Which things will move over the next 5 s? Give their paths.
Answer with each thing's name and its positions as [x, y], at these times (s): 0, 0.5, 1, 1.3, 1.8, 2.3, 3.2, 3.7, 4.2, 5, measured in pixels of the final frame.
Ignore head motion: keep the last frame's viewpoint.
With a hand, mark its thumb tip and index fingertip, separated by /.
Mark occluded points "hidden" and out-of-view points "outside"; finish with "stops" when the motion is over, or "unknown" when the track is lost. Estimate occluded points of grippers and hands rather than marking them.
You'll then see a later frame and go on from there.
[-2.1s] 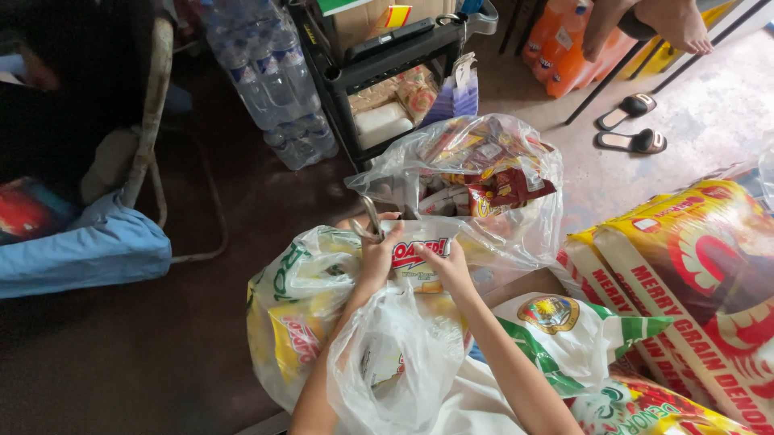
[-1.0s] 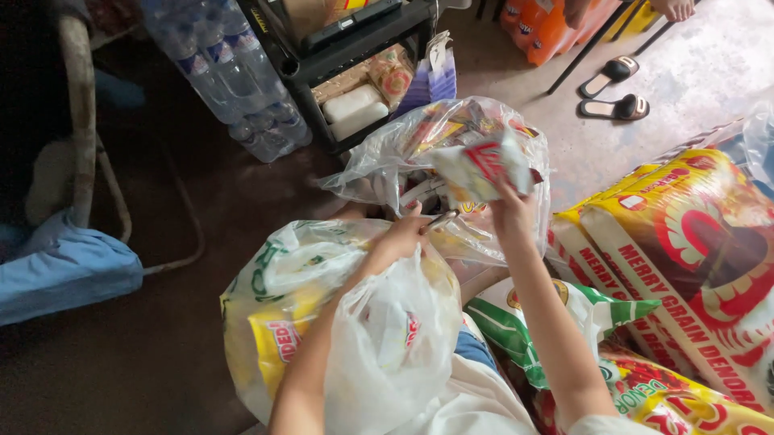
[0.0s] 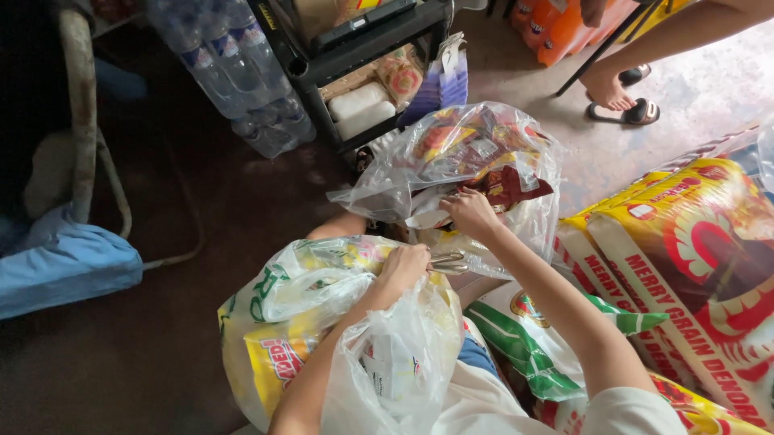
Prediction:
metal hole punch: [445, 261] [448, 266] [417, 248] [349, 365] outside outside outside outside outside outside
white plastic bag with green lettering: [342, 332] [342, 332] [342, 332] [348, 321] [367, 331] [373, 316] [347, 328] [360, 305] [352, 306] [359, 318]
white Loaded snack packet: [393, 365] [393, 365] [393, 365] [393, 365] [393, 365] [393, 365] [393, 365] [393, 365] [393, 365] outside
left hand: [424, 269]/[425, 269] [425, 271]/[425, 271] [399, 265]/[416, 239] [335, 373]/[362, 341] outside outside outside outside outside outside
right hand: [444, 217]/[440, 207] [438, 219]/[438, 224] [462, 209]/[456, 198] [411, 390]/[399, 371] [461, 402]/[448, 315] [414, 400]/[367, 357] [349, 385]/[332, 352] [341, 395]/[287, 382] [330, 377]/[302, 364] [343, 361]/[332, 342]

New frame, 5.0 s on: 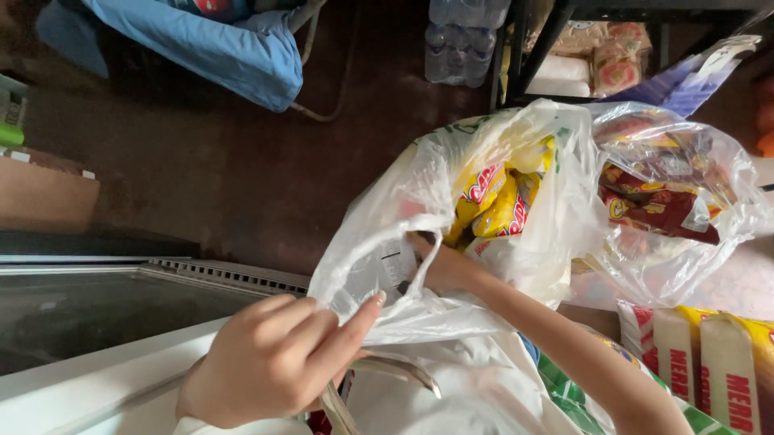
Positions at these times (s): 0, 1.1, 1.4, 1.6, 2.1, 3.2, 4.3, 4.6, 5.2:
white plastic bag with green lettering: [466, 230] [497, 241] [456, 244] [456, 240] [476, 266] [468, 232] [470, 246] [466, 243] [463, 232]
white Loaded snack packet: [397, 266] [505, 226] [379, 266] [439, 212] stops
yellow Loaded snack packet: hidden hidden [456, 268] [456, 268] [456, 268] [409, 230] [469, 252] stops
yellow Loaded snack packet: [479, 191] [479, 191] [479, 191] [479, 191] [479, 191] [479, 191] [467, 213] [449, 209] [477, 188]
left hand: [367, 347]/[377, 307] [373, 391]/[388, 351] [363, 389]/[382, 341] [346, 359]/[372, 338] [332, 329]/[398, 341] [343, 343]/[382, 340] [423, 357]/[435, 317] [412, 331]/[437, 336] [400, 335]/[425, 343]
right hand: [439, 248]/[439, 230] [544, 250]/[550, 248] [399, 333]/[382, 281] [443, 329]/[430, 277] [537, 324]/[556, 315] [421, 285]/[423, 267] [478, 238]/[493, 192] [421, 264]/[439, 200] [431, 195]/[449, 157]

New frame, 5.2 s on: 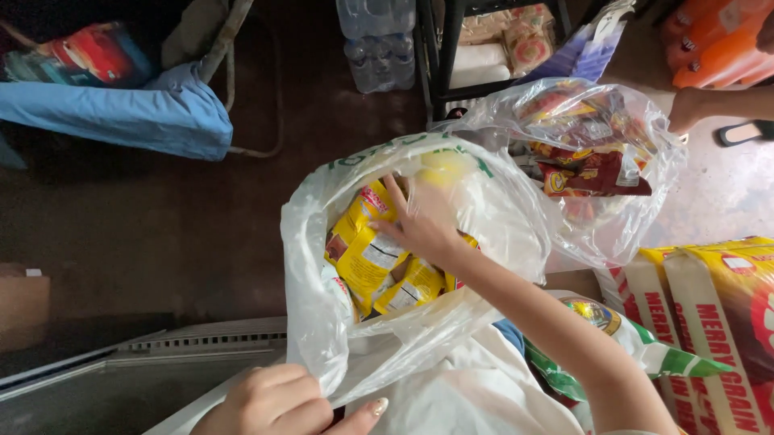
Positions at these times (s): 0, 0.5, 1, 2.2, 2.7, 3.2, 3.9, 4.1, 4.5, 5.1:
metal hole punch: hidden hidden hidden hidden hidden hidden hidden hidden [444, 276] [494, 171]
white plastic bag with green lettering: [414, 254] [418, 257] [432, 276] [419, 279] [420, 281] [426, 280] [445, 269] [447, 255] [443, 246] [429, 244]
yellow Loaded snack packet: [409, 290] [409, 290] [409, 290] [409, 290] [423, 286] [445, 321] [446, 269] stops
yellow Loaded snack packet: [445, 257] [445, 257] [462, 274] hidden [455, 284] [497, 331] [474, 257] stops
left hand: [359, 397]/[382, 404] [343, 402]/[364, 405] [381, 417]/outside outside outside [363, 395]/[423, 414] [402, 419]/[412, 400] [419, 402]/[427, 376] [421, 269]/[432, 259] [473, 180]/[503, 157]
right hand: [377, 220]/[386, 177] [478, 292]/[449, 246] [475, 288]/[458, 239] [418, 278]/[437, 293] [445, 260]/[444, 264] [472, 308]/[460, 287] [508, 245]/[501, 216] [557, 169]/[517, 186] [505, 272]/[496, 234] [495, 245]/[486, 224]

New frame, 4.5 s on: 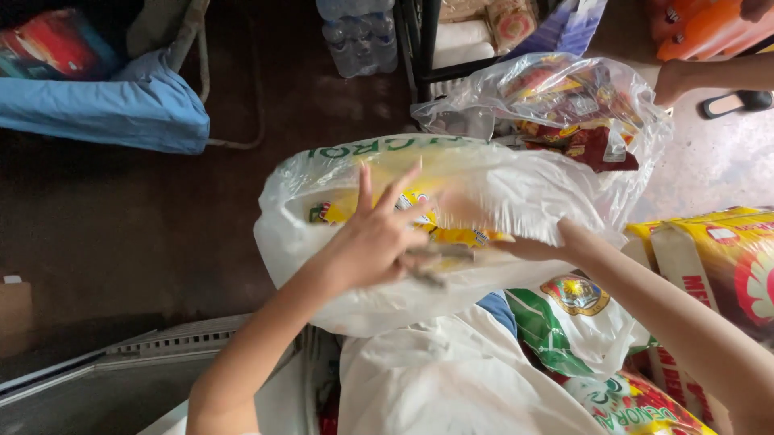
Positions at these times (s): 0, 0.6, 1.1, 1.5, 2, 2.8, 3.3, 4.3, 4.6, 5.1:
metal hole punch: [429, 260] [477, 149] [465, 137] [457, 138] [446, 156] [364, 360] [431, 317] [263, 231] [287, 303] [323, 225]
white plastic bag with green lettering: [429, 230] [415, 228] [406, 220] [403, 218] [406, 223] [442, 279] [443, 264] [410, 247] [427, 262] [384, 295]
yellow Loaded snack packet: [450, 236] [450, 236] [450, 236] [450, 236] [448, 241] [456, 281] [456, 281] hidden hidden hidden
left hand: [406, 253]/[416, 243] [455, 159]/[486, 134] [442, 146]/[474, 127] [433, 148]/[468, 124] [449, 159]/[466, 143] [370, 359]/[361, 332] [411, 315]/[426, 314] [237, 252]/[240, 246] [268, 320]/[270, 311] [91, 409]/[101, 393]
right hand: [493, 253]/[483, 215] [482, 226]/[473, 205] [443, 215]/[450, 178] [424, 235]/[416, 184] [469, 254]/[471, 222] [538, 364]/[553, 301] [630, 370]/[612, 359] [615, 220]/[636, 237] [671, 201]/[662, 213] [572, 385]/[624, 386]

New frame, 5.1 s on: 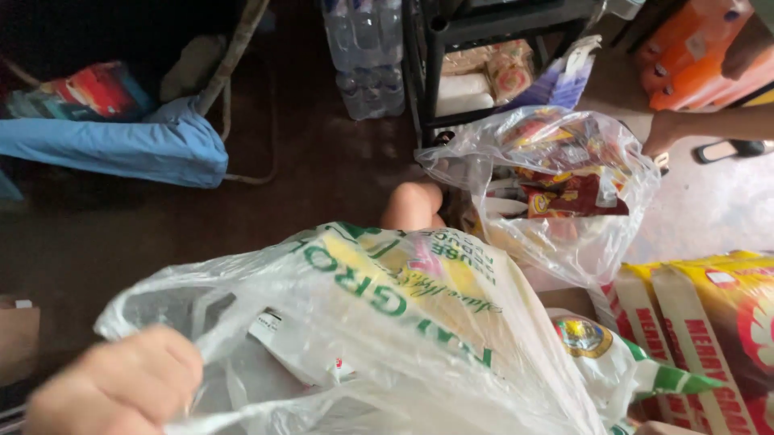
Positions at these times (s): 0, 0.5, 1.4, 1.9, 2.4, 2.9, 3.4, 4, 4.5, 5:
metal hole punch: [332, 271] [389, 162] [545, 154] [592, 151] [741, 177] [667, 72] [631, 73] [626, 71] [613, 72] [614, 75]
white Loaded snack packet: [505, 207] [505, 207] [501, 199] [553, 160] [563, 185] [532, 209] [521, 215] [516, 218] [506, 221] [502, 228]
white plastic bag with green lettering: [387, 338] [440, 295] [433, 284] [423, 302] stops
left hand: outside/[131, 428] [421, 163]/[413, 165] [489, 245]/[476, 219] [488, 192]/[488, 139] [564, 148]/[566, 133] [517, 132]/[521, 130] [519, 134]/[519, 139] [514, 129]/[509, 139] [507, 132]/[498, 143] [505, 140]/[509, 126]
right hand: outside [569, 327]/[575, 316] [504, 207]/[505, 197] [569, 163]/[580, 138] outside outside outside outside outside outside

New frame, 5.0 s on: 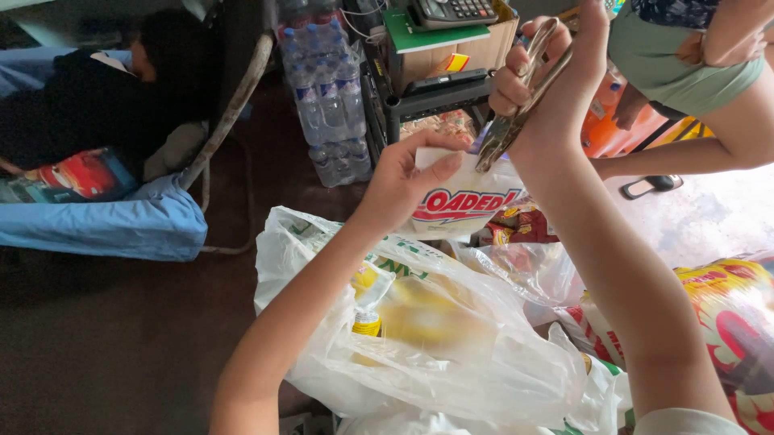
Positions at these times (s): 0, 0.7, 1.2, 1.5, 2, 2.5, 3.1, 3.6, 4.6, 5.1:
metal hole punch: [515, 111] [457, 186] [611, 130] [641, 303] [619, 264] [607, 241] hidden hidden [519, 198] [624, 185]
white Loaded snack packet: [462, 197] [442, 224] [455, 251] [426, 221] [472, 306] [450, 308] [429, 295] [427, 283] [441, 308] [441, 308]
white plastic bag with green lettering: [411, 324] [411, 324] [411, 324] [411, 324] [414, 314] [420, 305] [379, 290] [392, 300] [399, 311] [399, 311]
white Loaded snack packet: hidden hidden hidden hidden hidden hidden hidden hidden [490, 215] [532, 214]
left hand: [458, 159]/[460, 152] [517, 146]/[503, 46] [445, 229]/[443, 236] [411, 197]/[429, 176] [455, 277]/[476, 267] [441, 288]/[444, 289] [422, 272]/[437, 236] [433, 301]/[437, 288] [440, 277]/[448, 249] [517, 210]/[538, 163]
right hand: [587, 5]/[529, 39] [493, 48]/[484, 72] [754, 20]/[671, 14] [558, 315]/[537, 287] [523, 293]/[488, 260] [586, 207]/[578, 198] [479, 272]/[465, 265] [473, 233]/[468, 234] [521, 207]/[503, 194] [562, 193]/[561, 174]

